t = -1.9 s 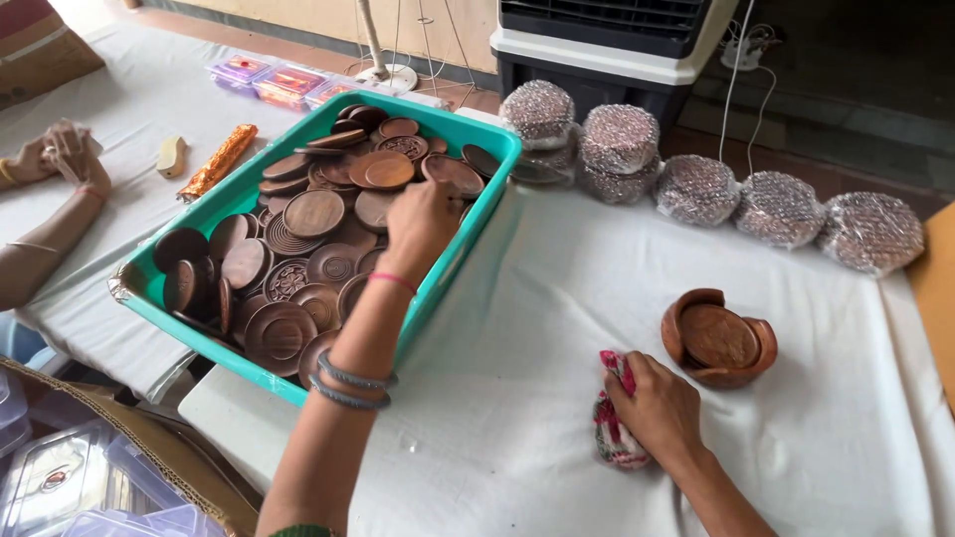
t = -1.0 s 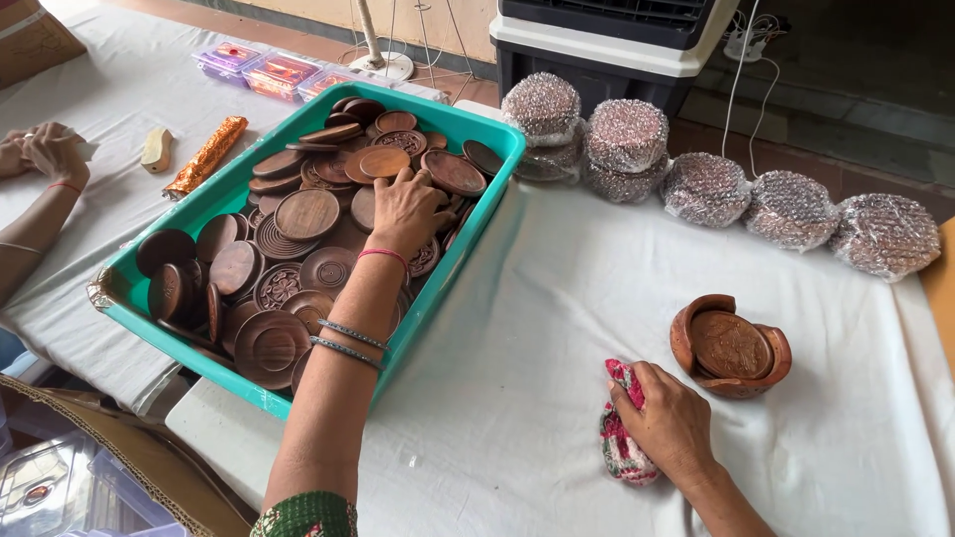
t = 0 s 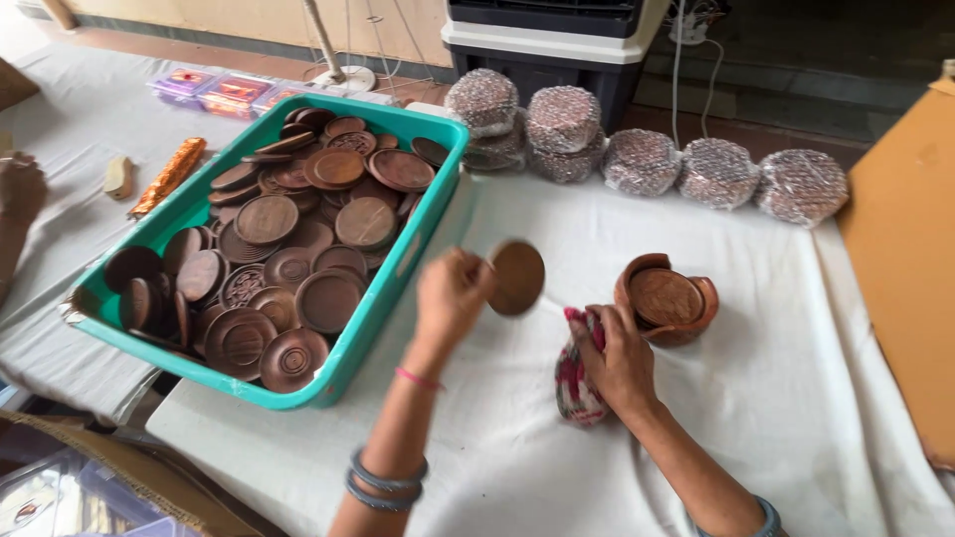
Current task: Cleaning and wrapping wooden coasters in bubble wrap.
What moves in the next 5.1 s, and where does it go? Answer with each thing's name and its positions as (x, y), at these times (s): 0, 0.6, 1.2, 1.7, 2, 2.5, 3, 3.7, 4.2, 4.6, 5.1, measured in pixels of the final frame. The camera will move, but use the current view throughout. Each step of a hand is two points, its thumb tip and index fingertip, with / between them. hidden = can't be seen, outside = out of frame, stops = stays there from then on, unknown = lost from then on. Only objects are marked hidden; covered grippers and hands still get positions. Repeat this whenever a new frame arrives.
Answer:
pink patterned cloth: (577, 373) (561, 381) (551, 383) (557, 379) (556, 373) (571, 364) (534, 386) (570, 366) (579, 356) (566, 378) (597, 365)
carved wooden coaster: (515, 277) (544, 342) (531, 341) (536, 338) (538, 350) (548, 342) (535, 357) (553, 342) (557, 343) (547, 310) (577, 303)
left hand: (489, 267)/(482, 271) (530, 308)/(571, 305) (509, 311)/(563, 302) (501, 310)/(561, 306) (512, 311)/(576, 314) (526, 313)/(568, 308) (518, 313)/(567, 302) (530, 312)/(580, 314) (561, 323)/(584, 320) (514, 304)/(536, 301) (555, 322)/(561, 322)
right hand: (569, 329)/(587, 318) (554, 337)/(567, 324) (541, 342)/(545, 304) (551, 335)/(556, 297) (544, 337)/(542, 296) (565, 320)/(568, 289) (524, 359)/(523, 319) (562, 326)/(573, 282) (580, 314)/(582, 279) (580, 320)/(573, 340) (612, 312)/(607, 328)

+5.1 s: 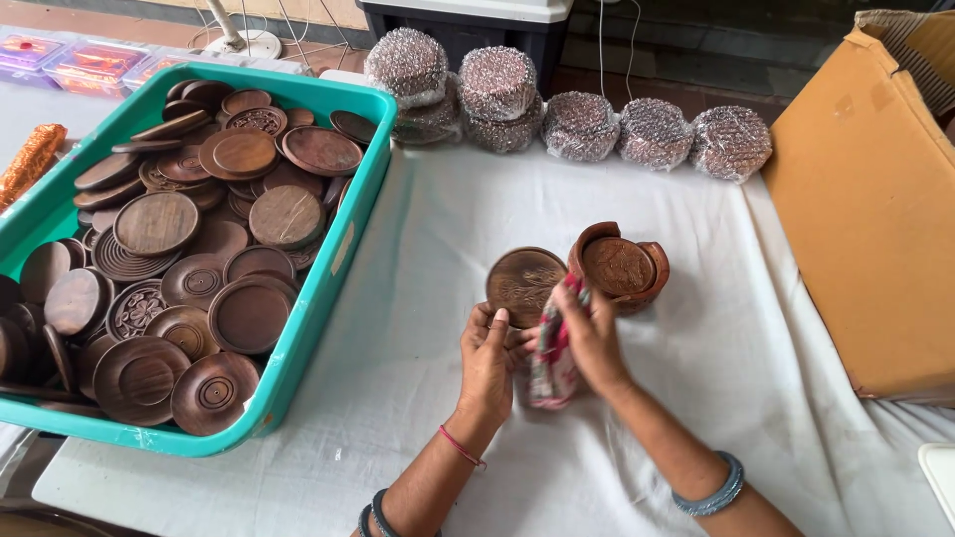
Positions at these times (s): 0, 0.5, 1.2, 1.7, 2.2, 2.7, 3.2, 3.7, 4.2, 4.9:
pink patterned cloth: (551, 349) (579, 353) (535, 369) (521, 383) (546, 372) (548, 396) (551, 392) (542, 380) (543, 378) (640, 420)
carved wooden coaster: (527, 286) (537, 321) (514, 341) (515, 357) (500, 308) (631, 254) (625, 255) stops
left hand: (505, 308)/(510, 307) (505, 304)/(503, 298) (464, 294)/(496, 287) (483, 306)/(539, 287) (531, 308)/(515, 280) (664, 297)/(673, 218) (669, 306)/(665, 234) (553, 277)/(538, 291) (470, 313)/(478, 285) (506, 333)/(498, 307)
right hand: (562, 293)/(558, 309) (556, 308)/(564, 322) (528, 325)/(532, 314) (504, 347)/(497, 304) (542, 304)/(539, 297) (535, 338)/(548, 343) (540, 337)/(554, 349) (521, 335)/(541, 334) (512, 335)/(525, 323) (643, 412)/(616, 366)

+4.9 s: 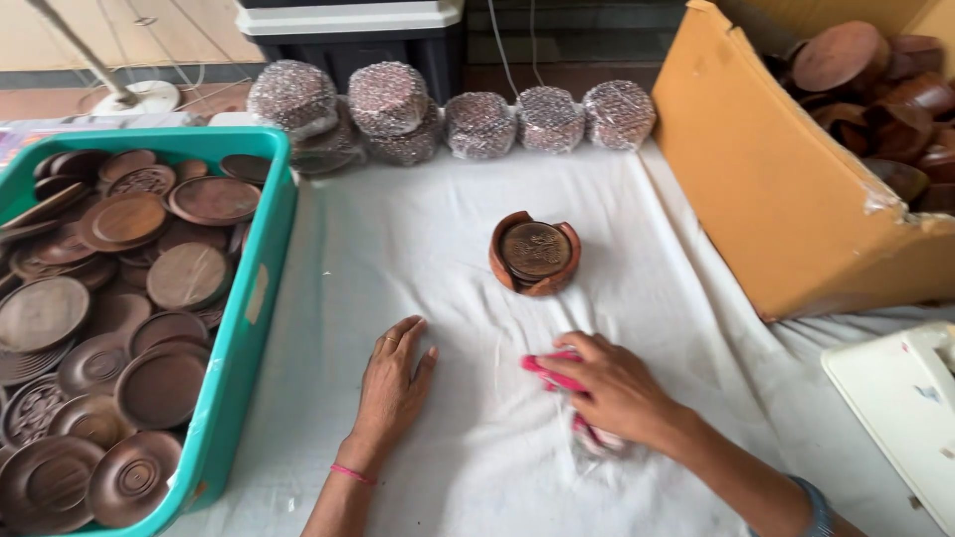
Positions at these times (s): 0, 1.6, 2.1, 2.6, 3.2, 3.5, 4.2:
pink patterned cloth: (579, 403) (708, 393) stops
bubble wrap sheet: hidden outside outside outside outside (831, 469) (700, 476)
left hand: (431, 350)/(421, 324) (407, 360)/(396, 336) unknown
right hand: (574, 397)/(542, 359) outside outside outside outside (900, 491)/(849, 447) (769, 463)/(810, 403)

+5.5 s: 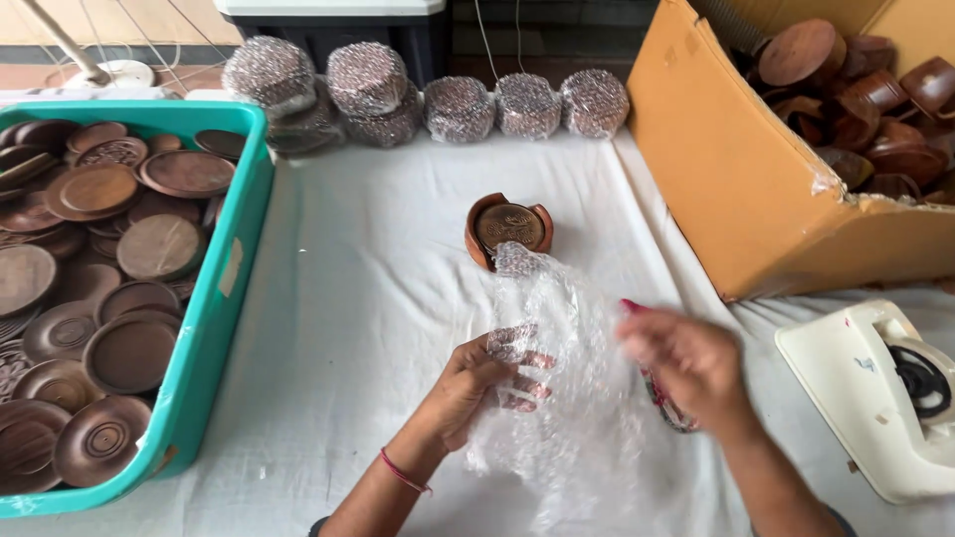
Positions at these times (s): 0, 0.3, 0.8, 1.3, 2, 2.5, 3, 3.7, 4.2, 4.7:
carved wooden coaster: (509, 228) (509, 228) (509, 228) (509, 228) (509, 228) (509, 228) (509, 228) (507, 249) hidden hidden
wooden holder with coasters: (509, 233) (509, 233) (509, 233) (509, 233) (509, 233) (509, 233) (509, 233) (506, 253) (492, 286) (482, 298)
bubble wrap sheet: (555, 380) (538, 375) (515, 271) (513, 259) (516, 260) (514, 272) (514, 285) (505, 265) (484, 298) (480, 308)
left hand: (514, 370)/(536, 333) (503, 359)/(526, 335) (447, 216)/(447, 224) (437, 198)/(424, 176) (490, 204)/(483, 190) (545, 252)/(523, 202) (531, 271)/(508, 194) (487, 300)/(469, 195) (460, 311)/(438, 250) (441, 274)/(441, 313)
right hand: (624, 353)/(615, 334) (579, 306)/(576, 288) (572, 210)/(570, 223) (561, 199)/(560, 215) (555, 194)/(553, 208) (554, 205)/(558, 214) (507, 229)/(512, 192) (531, 304)/(541, 194) (515, 290)/(517, 277) (508, 281)/(520, 310)

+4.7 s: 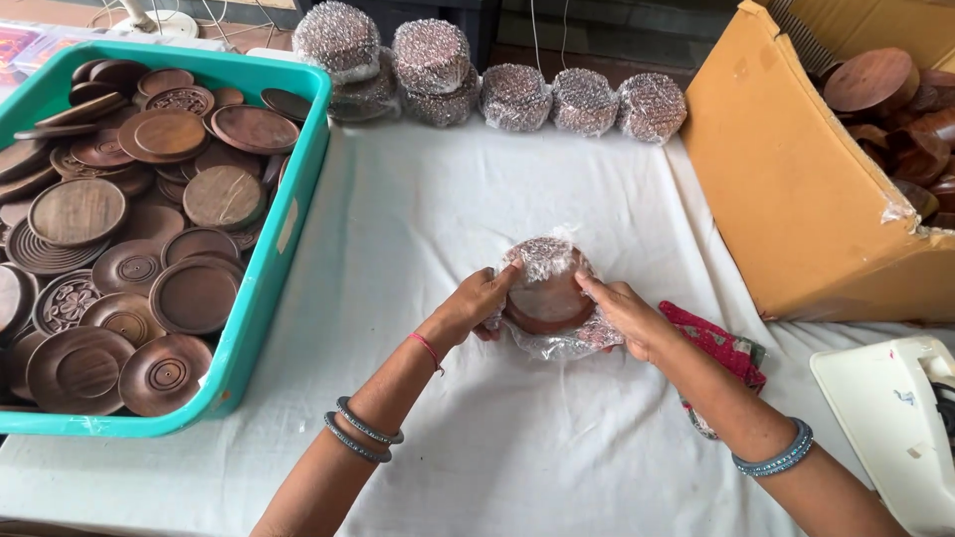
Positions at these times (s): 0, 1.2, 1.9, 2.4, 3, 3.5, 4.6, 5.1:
bubble wrap sheet: (548, 298) (550, 323) (542, 311) (541, 316) stops
left hand: (521, 260)/(507, 299) (553, 284)/(550, 279) (572, 318)/(572, 291) (572, 317)/(570, 294) (496, 283)/(503, 266) (466, 269)/(465, 261) (459, 281)/(442, 259) (467, 269)/(406, 247)
right hand: (581, 275)/(581, 306) (580, 293)/(574, 276) (603, 254)/(592, 235) (578, 269)/(570, 265) (565, 280)/(558, 259) stops

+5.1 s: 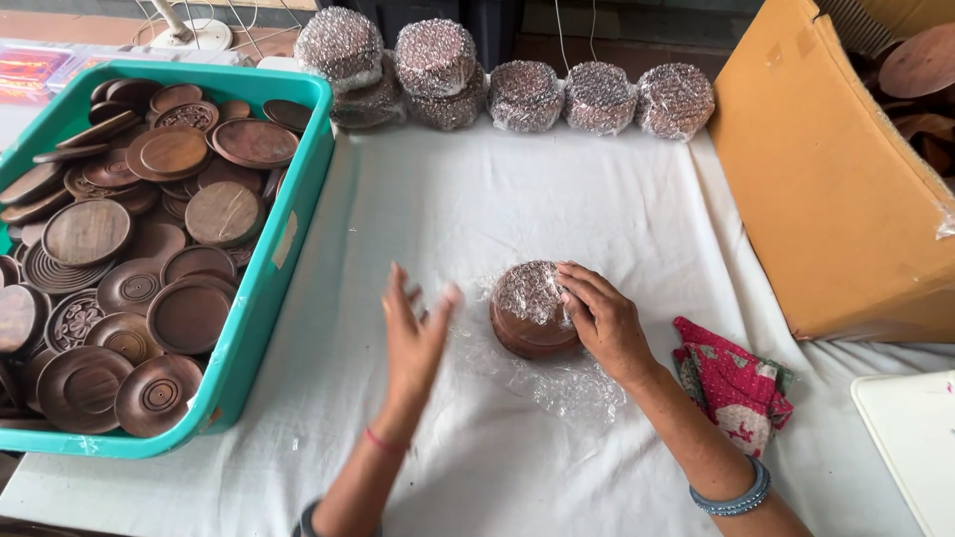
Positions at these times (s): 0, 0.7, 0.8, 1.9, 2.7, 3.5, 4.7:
wooden holder with coasters: (537, 310) (535, 310) (536, 309) (542, 316) (533, 289) (536, 297) (537, 300)
bubble wrap sheet: (537, 336) (544, 333) (546, 333) (550, 345) (541, 299) (550, 308) (565, 311)
left hand: (454, 287)/(396, 262) (482, 272)/(484, 271) (490, 272)/(494, 270) (541, 299)/(560, 264) (515, 288)/(529, 251) (529, 283)/(542, 241) (533, 288)/(546, 251)
right hand: (563, 296)/(556, 277) (563, 296)/(554, 278) (563, 296)/(554, 278) (562, 304)/(553, 288) (578, 300)/(564, 240) (579, 303)/(555, 245) (612, 271)/(607, 276)

